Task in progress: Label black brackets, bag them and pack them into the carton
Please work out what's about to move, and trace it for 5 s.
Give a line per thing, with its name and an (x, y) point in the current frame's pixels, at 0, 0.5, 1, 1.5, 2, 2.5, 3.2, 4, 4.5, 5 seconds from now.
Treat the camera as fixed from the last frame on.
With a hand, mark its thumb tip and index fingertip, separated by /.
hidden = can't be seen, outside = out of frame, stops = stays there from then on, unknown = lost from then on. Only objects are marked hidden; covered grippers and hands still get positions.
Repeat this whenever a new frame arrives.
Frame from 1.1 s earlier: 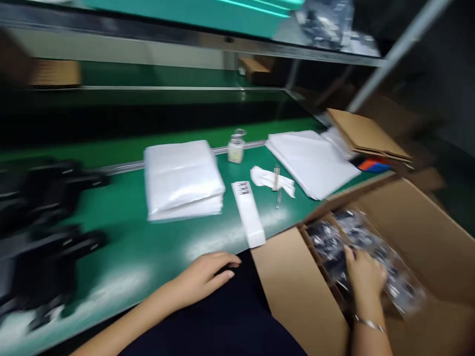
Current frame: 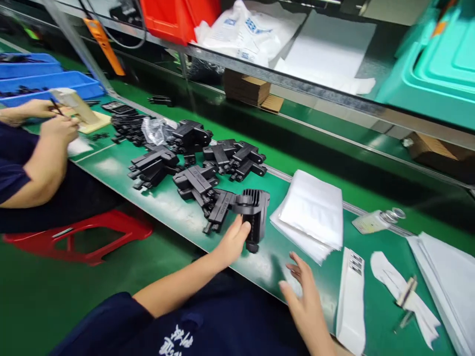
black plastic bracket: (252, 213) (289, 270) (304, 278) (312, 284) (312, 288) (305, 291) (297, 282) (293, 268) (290, 261) (289, 260)
left hand: (248, 221)/(250, 206) (288, 253)/(287, 245) (292, 280)/(287, 250) (298, 289)/(298, 260) (297, 298)/(296, 267) (285, 305)/(294, 266) (280, 269)/(278, 244) (276, 248)/(274, 236) (272, 236)/(275, 235) (277, 246)/(276, 232)
right hand: (287, 282)/(293, 257) (304, 297)/(305, 269) (339, 287)/(324, 287) (331, 307)/(332, 284) (329, 308)/(332, 286) (330, 308)/(335, 295) (331, 313)/(323, 299) (320, 281)/(313, 277) (316, 276)/(307, 277) (314, 267)/(309, 269)

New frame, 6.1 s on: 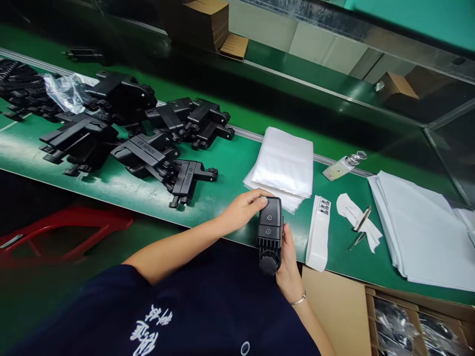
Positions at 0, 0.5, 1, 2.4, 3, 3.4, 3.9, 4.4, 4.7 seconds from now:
black plastic bracket: (270, 231) (282, 228) (271, 229) (243, 206) stops
white label backing strip: (319, 232) (319, 232) (319, 232) (312, 238) (304, 248) (305, 250) (308, 251) (308, 239) (310, 214)
small printed label: hidden hidden hidden (328, 217) (322, 230) (341, 235) (341, 204) (334, 193) (319, 228)
left hand: (270, 199)/(276, 198) (264, 235)/(267, 195) (251, 204)/(261, 222) (307, 228)/(312, 213) (325, 229)/(321, 229) (320, 221)/(321, 225) (298, 219)/(309, 208) (299, 266)/(309, 248) (293, 238)/(301, 223)

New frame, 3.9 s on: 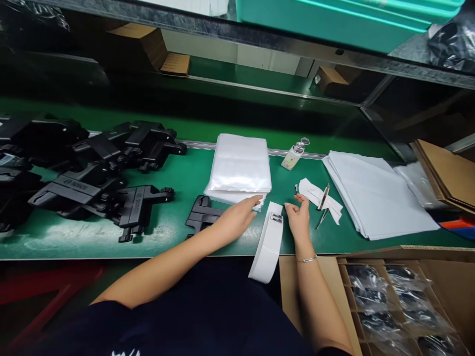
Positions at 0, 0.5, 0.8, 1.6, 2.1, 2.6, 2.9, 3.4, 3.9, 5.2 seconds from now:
black plastic bracket: (203, 215) (203, 215) (203, 215) (222, 227) (221, 228) stops
white label backing strip: (268, 242) (276, 231) (292, 207) stops
small printed label: (297, 189) (289, 181) (279, 217) (222, 227) (222, 227) (222, 226) (222, 227) (222, 227) (221, 228) (218, 227)
left hand: (253, 215)/(264, 201) (273, 259)/(280, 238) (253, 234)/(260, 217) (209, 221)/(219, 211) (210, 222)/(219, 211) (209, 222)/(220, 211) (210, 222)/(220, 211) (210, 222)/(220, 211) (209, 238)/(218, 233) (207, 236)/(213, 226)
right hand: (287, 205)/(295, 197) (282, 198)/(288, 188) (285, 214)/(281, 215) (227, 220)/(231, 227) (226, 220)/(230, 227) stops

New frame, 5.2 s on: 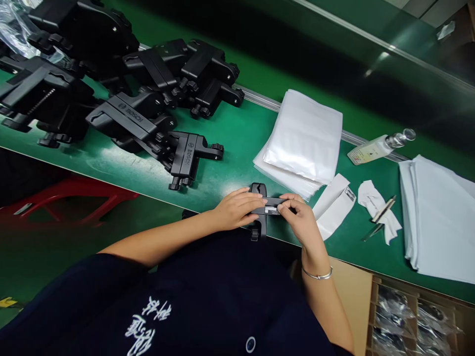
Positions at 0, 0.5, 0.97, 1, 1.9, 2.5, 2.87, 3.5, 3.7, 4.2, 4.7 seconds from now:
black plastic bracket: (266, 208) (266, 208) (272, 209) (272, 209) (280, 215) (337, 213) (360, 209) (354, 212) (358, 210) (320, 228) (286, 243)
small printed label: (271, 210) (271, 210) (273, 211) (273, 211) (284, 218) (340, 225) (365, 221) hidden hidden hidden (298, 242)
clear plastic bag: hidden hidden hidden hidden (313, 143) (309, 150) (276, 171) (264, 192) (264, 173) (257, 169) (251, 164)
left hand: (257, 214)/(265, 206) (255, 218)/(266, 213) (262, 224)/(273, 216) (263, 225)/(274, 216) (295, 164)/(304, 156) (283, 162)/(284, 162) (262, 199)/(255, 192) (275, 231)/(287, 211) (278, 225)/(288, 206) (261, 207)/(257, 211) (261, 199)/(264, 202)
right hand: (278, 205)/(280, 213) (278, 205)/(280, 213) (289, 217)/(287, 199) (289, 216)/(287, 199) (292, 225)/(293, 206) (347, 242)/(346, 229) (364, 243)/(370, 229) (375, 235)/(363, 212) (376, 236)/(364, 213) unknown

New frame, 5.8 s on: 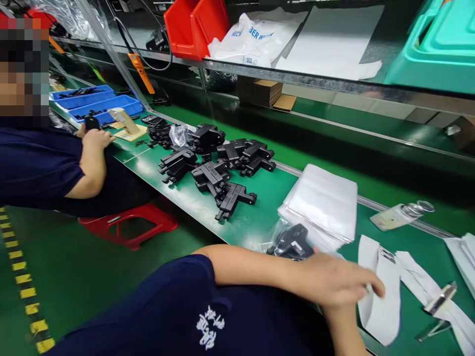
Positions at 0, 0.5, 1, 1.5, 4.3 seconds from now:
clear plastic bag: (292, 240) (321, 306) (320, 300) hidden hidden
black plastic bracket: (178, 159) hidden hidden hidden (214, 175)
left hand: (364, 299)/(384, 304) (303, 274)/(320, 265) (296, 268)/(318, 244) outside (211, 186)/(210, 178)

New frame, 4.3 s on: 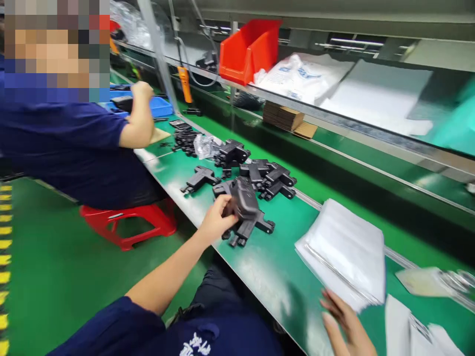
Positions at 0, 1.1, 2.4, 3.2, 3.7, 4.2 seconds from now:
black plastic bracket: (243, 201) (318, 310) (311, 286) (307, 294) (302, 296) (321, 313)
left hand: (239, 213)/(237, 203) (308, 341)/(316, 309) (310, 263)/(307, 258) (303, 291)/(298, 262) (301, 266)/(297, 274) (297, 318)/(309, 283)

